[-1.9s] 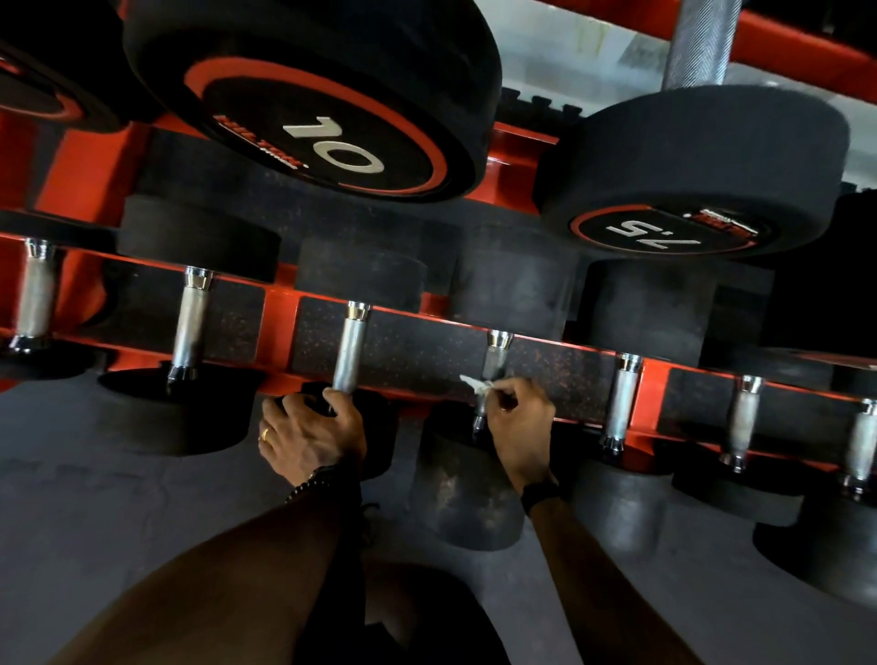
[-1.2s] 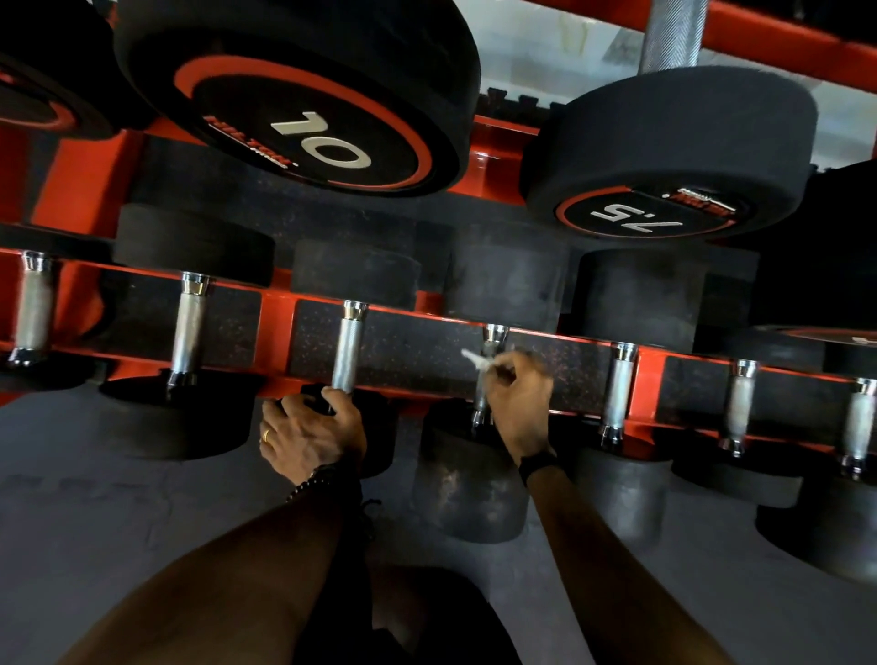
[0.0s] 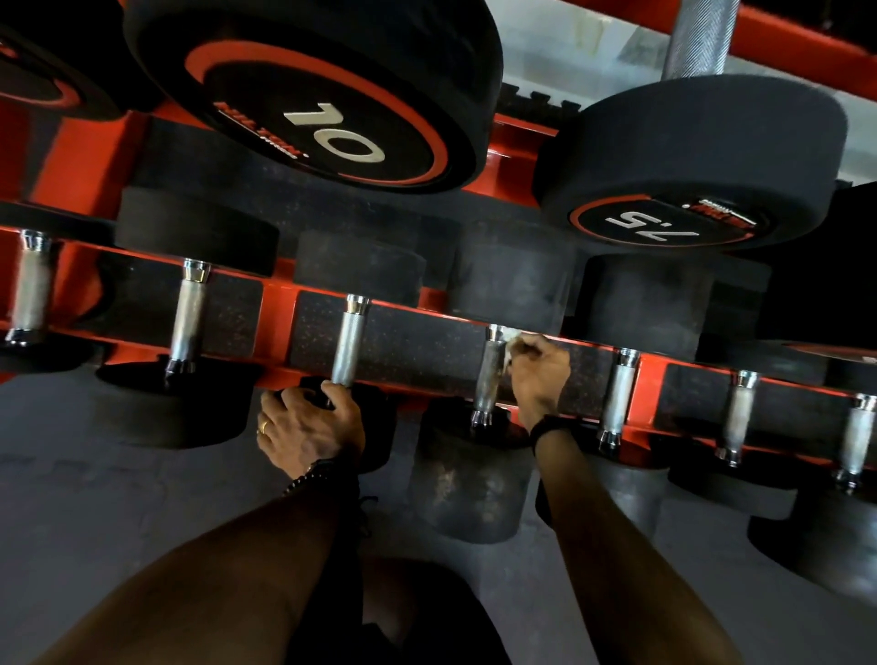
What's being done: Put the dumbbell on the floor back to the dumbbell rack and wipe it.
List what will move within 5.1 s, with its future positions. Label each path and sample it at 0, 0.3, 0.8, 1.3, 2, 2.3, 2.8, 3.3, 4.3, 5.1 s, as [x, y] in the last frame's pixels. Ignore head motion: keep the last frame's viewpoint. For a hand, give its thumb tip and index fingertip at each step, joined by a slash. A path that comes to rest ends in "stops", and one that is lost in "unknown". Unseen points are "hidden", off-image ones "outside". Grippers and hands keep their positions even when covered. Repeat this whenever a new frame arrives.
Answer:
crumpled white wipe: [511, 340] [507, 359] [479, 337] [472, 371] [473, 383] [478, 360] [485, 344] [500, 354] [507, 341] [483, 340]
right hand: [511, 348]/[503, 340] [510, 369]/[506, 360] [509, 350]/[508, 339] [460, 363]/[465, 370] [467, 385]/[493, 371] [483, 351]/[484, 354] [497, 351]/[493, 349] [507, 370]/[503, 368] [468, 358]/[482, 343] [476, 327]/[487, 347]

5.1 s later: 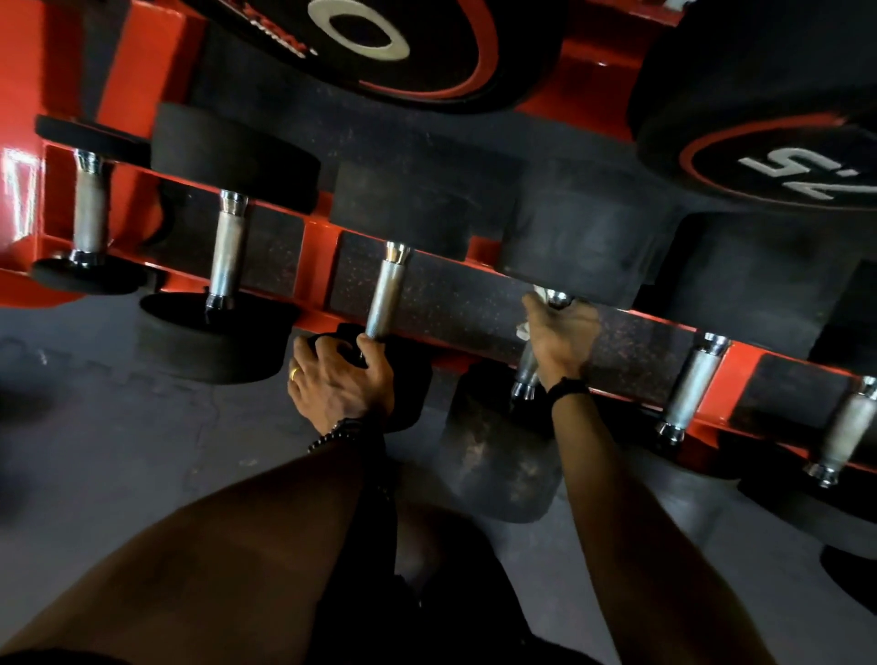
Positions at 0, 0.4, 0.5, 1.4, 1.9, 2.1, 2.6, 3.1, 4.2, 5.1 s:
crumpled white wipe: [537, 304] [555, 307] [559, 307] [537, 300] [549, 376] [546, 375] [561, 376] [747, 456] hidden [664, 420]
left hand: [364, 335]/[352, 355] [361, 337]/[350, 358] [362, 336]/[351, 359] [364, 336]/[353, 361] [368, 338]/[354, 361] [367, 337]/[353, 359] [431, 386]/[410, 376] [584, 442]/[549, 433] [562, 406]/[542, 407] [567, 404]/[545, 408]
right hand: [530, 289]/[541, 313] [572, 307]/[551, 306] [570, 307]/[546, 305] [528, 307]/[541, 302] [561, 364]/[557, 373] [559, 368]/[560, 369] [563, 385]/[564, 375] [757, 466]/[774, 458] [754, 353]/[663, 372] [631, 397]/[646, 402]

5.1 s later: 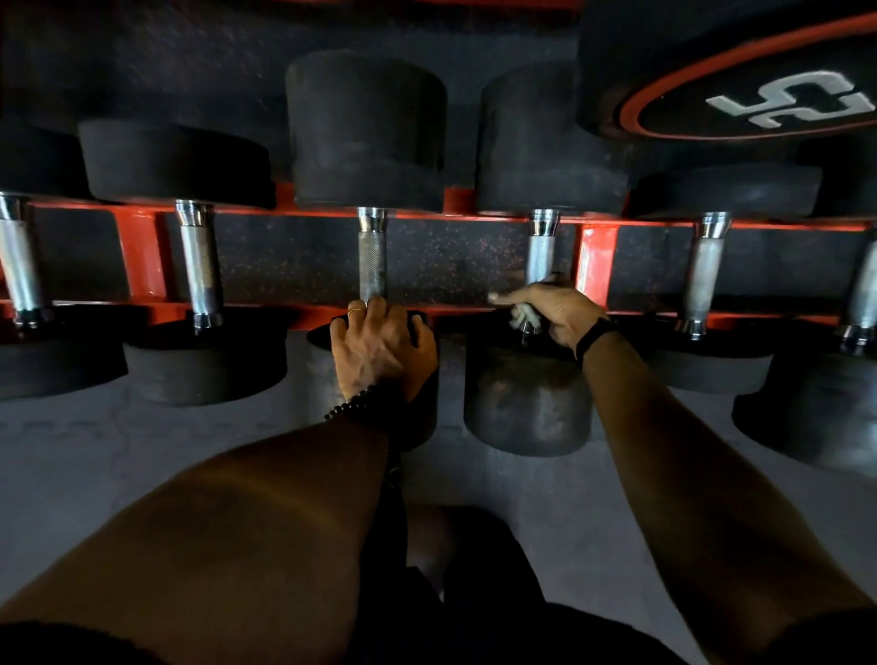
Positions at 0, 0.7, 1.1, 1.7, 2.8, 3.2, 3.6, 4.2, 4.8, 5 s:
crumpled white wipe: [525, 318] [536, 310] [534, 311] [534, 328] [530, 262] [533, 262] [543, 251] [550, 285] [557, 255] [560, 277]
right hand: [489, 305]/[503, 305] [521, 339]/[544, 318] [541, 316]/[567, 305] [493, 265]/[506, 285] [546, 271]/[538, 267] [552, 269]/[541, 270] [567, 273]/[552, 266] [568, 284]/[553, 275] [560, 273]/[552, 258] [557, 276]/[552, 275]

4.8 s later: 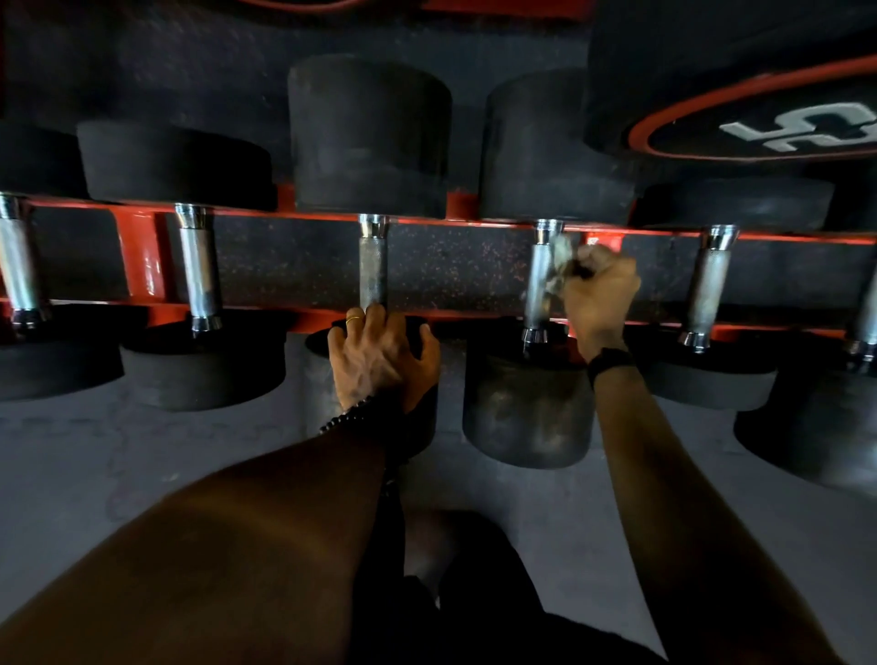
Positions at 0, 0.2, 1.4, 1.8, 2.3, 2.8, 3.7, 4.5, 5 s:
crumpled white wipe: [560, 263] [563, 285] [532, 280] [534, 263] [533, 243] [555, 247] [543, 247] [529, 268] [548, 239]
right hand: [563, 280]/[555, 266] [559, 284]/[555, 283] [497, 236]/[515, 251] [519, 273]/[557, 256] [556, 248]/[547, 240] [570, 259]/[557, 260] [507, 265]/[526, 252] [501, 235]/[513, 233] [569, 252]/[554, 265]

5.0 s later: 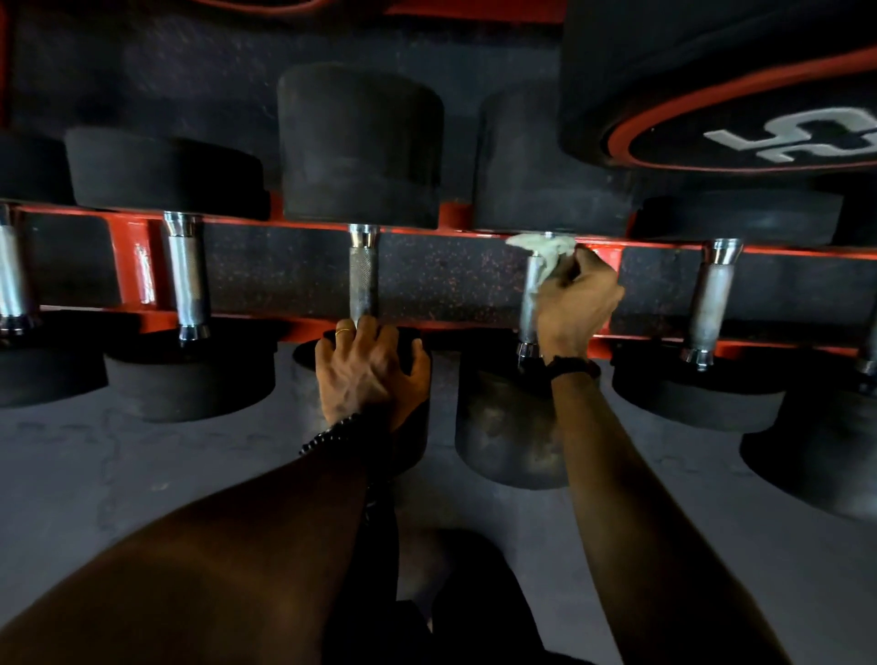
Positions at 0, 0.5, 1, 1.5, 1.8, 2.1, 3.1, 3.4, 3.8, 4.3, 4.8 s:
crumpled white wipe: [543, 251] [548, 253] [555, 255] [559, 324] [561, 326] [550, 320] [582, 337] [768, 364] [715, 344] [679, 346] hidden
left hand: [412, 347]/[386, 356] [413, 348]/[386, 358] [415, 345]/[386, 359] [412, 341]/[385, 359] [413, 340]/[383, 359] [414, 344]/[383, 361] [491, 365]/[459, 367] [619, 380]/[585, 392] [592, 364]/[561, 377] [575, 356]/[556, 371] [575, 357]/[554, 371]
right hand: [564, 264]/[548, 277] [507, 252]/[519, 246] [567, 266]/[561, 286] [570, 331]/[575, 318] [573, 349]/[570, 317] [564, 334]/[562, 316] [609, 347]/[610, 335] [782, 373]/[805, 359] [715, 341]/[722, 334] [709, 269]/[668, 320] [663, 302]/[670, 315]

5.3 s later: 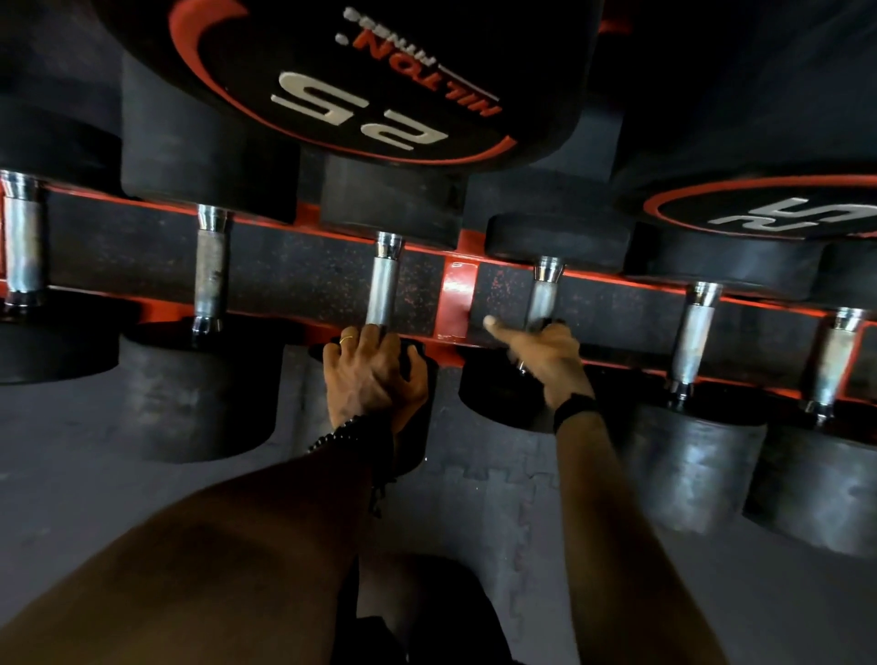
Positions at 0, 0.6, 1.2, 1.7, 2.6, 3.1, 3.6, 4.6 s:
crumpled white wipe: hidden [516, 354] [519, 356] [541, 298] [557, 275] [559, 290] [525, 335] [522, 306]
right hand: [492, 314]/[509, 327] [487, 329]/[505, 338] [494, 361]/[523, 343] [558, 299]/[558, 292] [565, 302]/[556, 292] [551, 315]/[545, 314] [523, 311]/[519, 322] [501, 322]/[518, 312]

